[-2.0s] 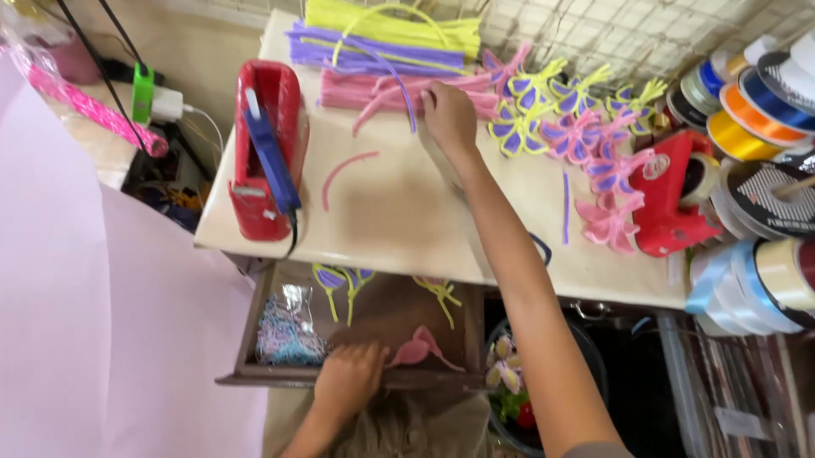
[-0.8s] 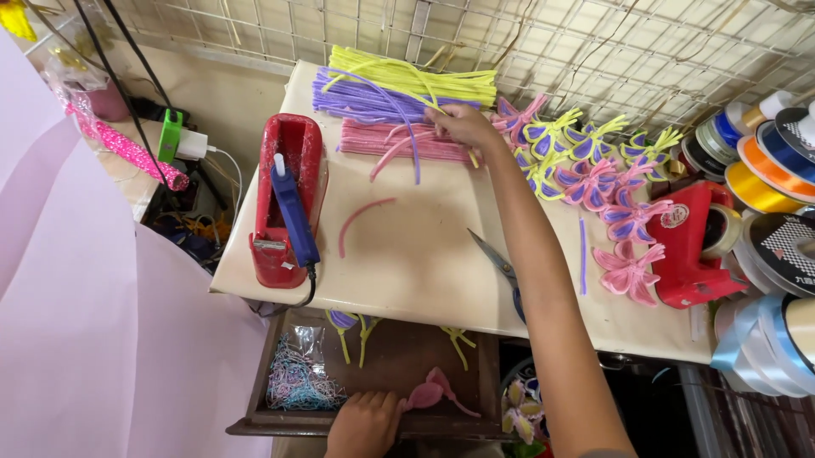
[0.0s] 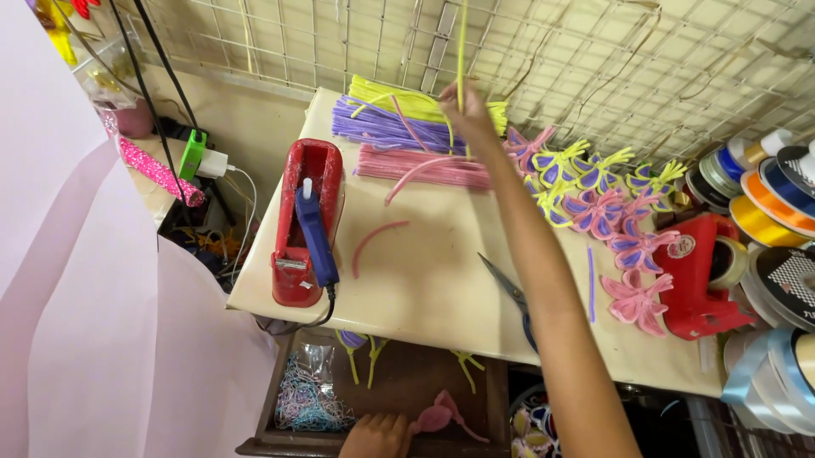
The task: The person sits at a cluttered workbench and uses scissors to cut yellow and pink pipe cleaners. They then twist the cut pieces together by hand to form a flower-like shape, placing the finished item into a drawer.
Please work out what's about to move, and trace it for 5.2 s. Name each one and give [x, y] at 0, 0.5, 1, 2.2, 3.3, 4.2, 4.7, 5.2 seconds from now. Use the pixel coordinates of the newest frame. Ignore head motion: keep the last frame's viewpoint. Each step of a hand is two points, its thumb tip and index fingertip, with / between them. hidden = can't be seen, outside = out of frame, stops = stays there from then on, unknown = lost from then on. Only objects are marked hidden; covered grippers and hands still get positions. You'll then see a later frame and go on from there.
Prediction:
yellow pipe cleaner: [461, 57] [467, 29] [453, 36] [530, 185] [491, 446] [521, 426] [521, 429] [496, 421]
long pink pipe cleaner: [407, 125] [459, 67] hidden [520, 280] [503, 281] stops
purple pipe cleaner: [444, 105] [459, 70] [457, 94] [375, 130] hidden hidden hidden hidden
left hand: [413, 423]/[399, 431] [414, 425]/[401, 433] [418, 427]/[403, 436] [423, 409]/[425, 405] [454, 347]/[478, 352] [508, 406]/[514, 444] [511, 413]/[519, 451] [488, 405]/[485, 428]
right hand: [441, 103]/[442, 96] [464, 42]/[466, 63] [505, 66]/[509, 82] [522, 213]/[522, 227] [567, 444]/[552, 429] [517, 407]/[525, 401] [518, 404]/[523, 400] [521, 350]/[504, 356]

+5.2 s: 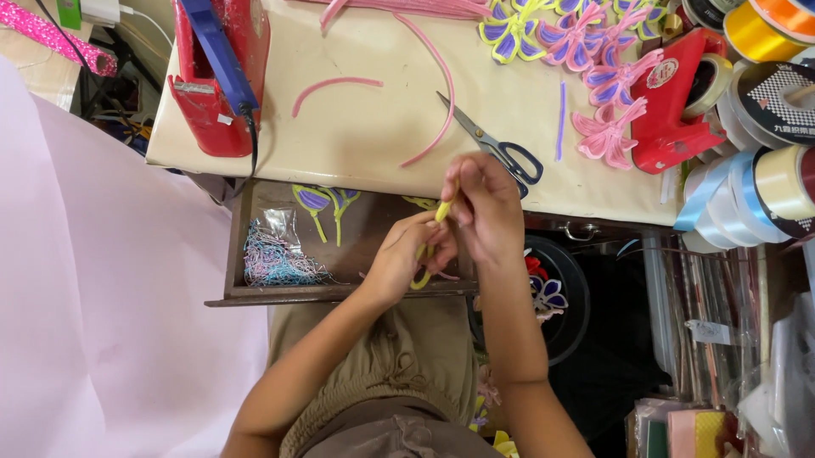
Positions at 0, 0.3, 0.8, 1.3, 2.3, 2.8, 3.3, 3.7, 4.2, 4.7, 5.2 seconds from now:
yellow pipe cleaner: [437, 223] [445, 201] [470, 141] [466, 132] [459, 119] stops
long pink pipe cleaner: [450, 87] [450, 87] [450, 87] [450, 87] [448, 192] [408, 178] [415, 200] [418, 213] [427, 218] [435, 182] [476, 135]
left hand: [437, 223]/[434, 243] [425, 255]/[414, 271] [395, 214]/[402, 233] [397, 155]/[400, 157] [366, 201]/[367, 195] [382, 143]/[408, 129] [406, 158]/[433, 146] [416, 169]/[441, 183] [432, 181]/[449, 213] [424, 223]/[422, 234] [402, 278]/[394, 285]
right hand: [470, 161]/[453, 172] [486, 110]/[467, 123] [497, 80]/[487, 87] [489, 96]/[484, 85] [454, 143]/[439, 139] [432, 217]/[416, 227] [432, 229]/[419, 245] [424, 228]/[416, 238] [446, 168]/[433, 175] [457, 109]/[448, 118] [509, 60]/[508, 60]

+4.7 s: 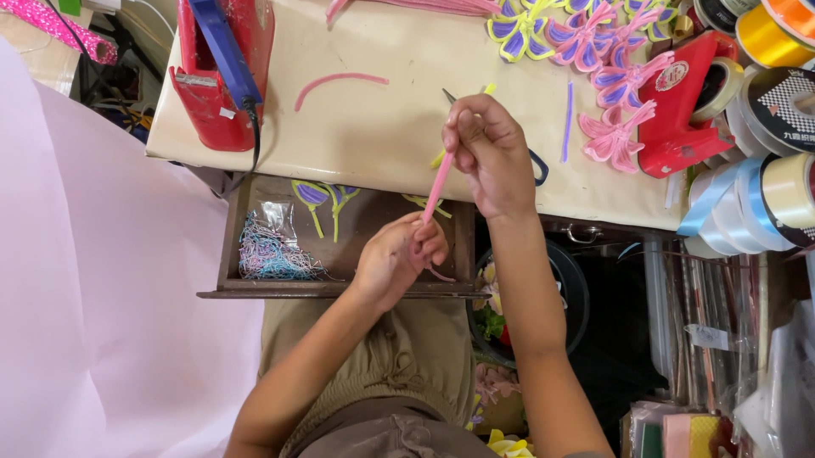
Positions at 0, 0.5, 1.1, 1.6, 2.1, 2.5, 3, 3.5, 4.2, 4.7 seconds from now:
long pink pipe cleaner: [438, 186] [481, 137] [446, 174] [436, 191] [430, 195] [429, 201] [421, 213] [430, 186] [435, 134] [420, 125]
left hand: [426, 226]/[423, 237] [401, 279]/[393, 287] [434, 231]/[441, 220] [428, 231]/[429, 232] [432, 189]/[430, 201] [431, 190]/[428, 200] [430, 194]/[410, 196] [429, 198]/[435, 225] [389, 233]/[398, 262] [307, 86]/[315, 92]
right hand: [462, 110]/[453, 120] [516, 61]/[516, 62] [469, 104]/[459, 112] [460, 141]/[454, 140] [441, 174]/[438, 169] [445, 178]/[433, 171] [434, 178]/[423, 178] [435, 158]/[425, 162] [458, 100]/[447, 101] [435, 113]/[434, 102]

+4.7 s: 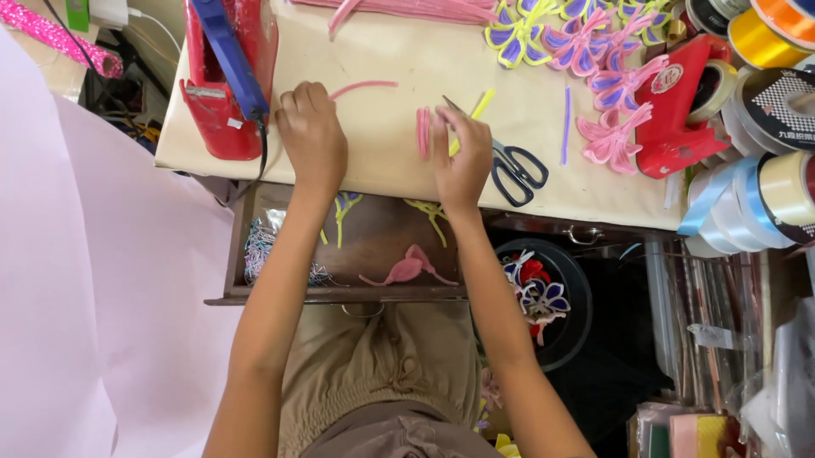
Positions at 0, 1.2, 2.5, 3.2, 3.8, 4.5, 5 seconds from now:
yellow pipe cleaner: [475, 114] [475, 114] [475, 114] [475, 114] [475, 114] [486, 109] [454, 169]
short pink pipe cleaner: [346, 88] [457, 176] [453, 225] [431, 208] [443, 166] [392, 114] [392, 114]
left hand: [313, 96]/[320, 102] [456, 179]/[460, 174] [454, 204]/[465, 211] [436, 190]/[446, 199] [399, 123]/[418, 137] [390, 119]/[373, 88] [443, 170]/[440, 165]
right hand: [438, 121]/[437, 110] [456, 193]/[466, 180] [467, 212]/[444, 219] [440, 231]/[425, 268] [448, 187]/[436, 226] [459, 149]/[465, 161] [434, 187]/[450, 180]

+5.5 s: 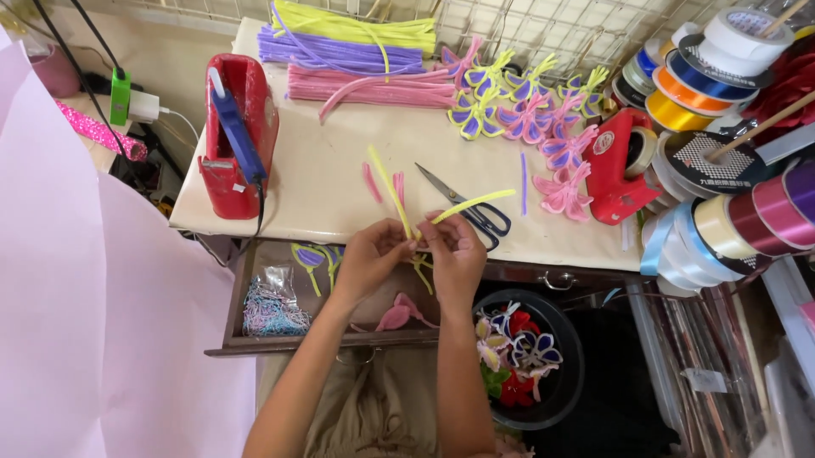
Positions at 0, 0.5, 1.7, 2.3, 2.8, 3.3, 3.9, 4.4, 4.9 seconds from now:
yellow pipe cleaner: [415, 235] [373, 193] [383, 166] [395, 178] [406, 193] [411, 198] [407, 200] [421, 232] [421, 219]
long pink pipe cleaner: [399, 190] [399, 190] [406, 193] [425, 185] [435, 201] [430, 191] [416, 202] [412, 265] [411, 254]
left hand: [421, 243]/[415, 236] [369, 197]/[368, 193] [387, 169]/[384, 167] [396, 183]/[397, 183] [410, 199]/[412, 199] [412, 204]/[414, 200] [415, 207]/[410, 201] [415, 248]/[422, 229] [429, 251]/[436, 240]
right hand: [421, 222]/[430, 216] [405, 199]/[414, 194] [420, 207]/[422, 194] [441, 201]/[434, 193] [439, 203]/[438, 196] [430, 197]/[427, 198] [409, 222]/[406, 237] [397, 226]/[397, 213] [407, 192]/[399, 202]

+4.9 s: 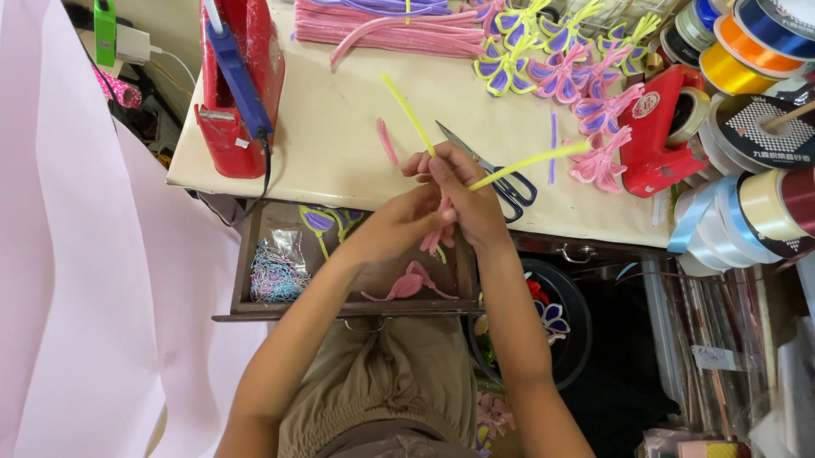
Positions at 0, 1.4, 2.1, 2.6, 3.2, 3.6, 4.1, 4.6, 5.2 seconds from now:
yellow pipe cleaner: [452, 188] [480, 190] [439, 219] [404, 199] [394, 195] [401, 198] [355, 168] [376, 176] [398, 176]
long pink pipe cleaner: [437, 226] hidden [418, 269] [400, 235] [394, 242] [391, 241] [357, 212] hidden hidden
short pink pipe cleaner: [387, 141] [387, 141] [387, 141] [387, 141] [387, 141] [387, 141] [390, 137] [404, 182] [404, 172]
left hand: [456, 223]/[463, 210] [457, 209]/[457, 247] [443, 232]/[441, 264] [402, 197]/[415, 207] [392, 194]/[394, 206] [400, 195]/[402, 207] [359, 166]/[350, 162] [380, 175]/[362, 167] [405, 178]/[377, 177]
right hand: [435, 156]/[425, 167] [493, 134]/[475, 165] [446, 144]/[435, 173] [439, 140]/[410, 113] [439, 131]/[402, 108] [437, 131]/[402, 112] [386, 148]/[397, 140] [400, 184]/[397, 178] [411, 195]/[408, 175]

